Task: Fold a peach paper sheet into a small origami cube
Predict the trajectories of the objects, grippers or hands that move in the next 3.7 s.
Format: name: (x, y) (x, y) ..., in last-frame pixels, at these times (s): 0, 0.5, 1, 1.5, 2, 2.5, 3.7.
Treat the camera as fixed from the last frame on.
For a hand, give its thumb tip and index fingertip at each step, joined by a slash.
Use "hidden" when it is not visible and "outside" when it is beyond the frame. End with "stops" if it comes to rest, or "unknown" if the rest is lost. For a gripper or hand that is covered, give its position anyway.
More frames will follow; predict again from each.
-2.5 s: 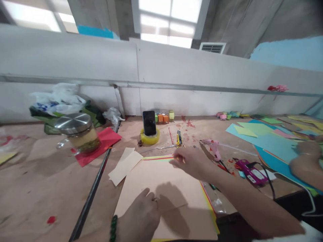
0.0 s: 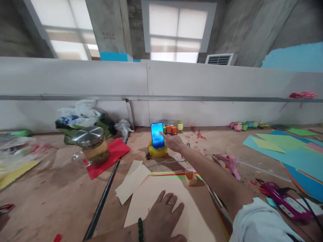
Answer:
small peach paper sheet: (182, 213) (182, 213) (182, 213) (182, 213) (182, 218) (174, 212) (176, 235)
left hand: outside/(183, 206) outside/(183, 206) outside/(183, 206) (183, 241)/(184, 203) (173, 230)/(180, 232) (170, 239)/(176, 240) outside
right hand: (167, 140)/(161, 132) (162, 142)/(155, 135) (168, 142)/(161, 136) (171, 150)/(167, 147) (197, 224)/(189, 222) (195, 237)/(185, 236) outside

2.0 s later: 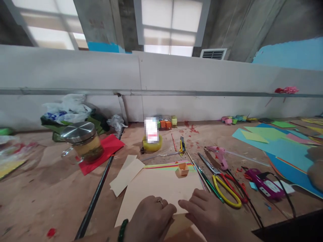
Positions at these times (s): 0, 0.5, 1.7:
small peach paper sheet: (174, 204) (166, 199) (169, 219)
left hand: (166, 215)/(172, 217) (161, 223)/(167, 223) (142, 239)/(157, 232)
right hand: (187, 208)/(180, 207) (184, 219)/(175, 219) (189, 227)/(181, 235)

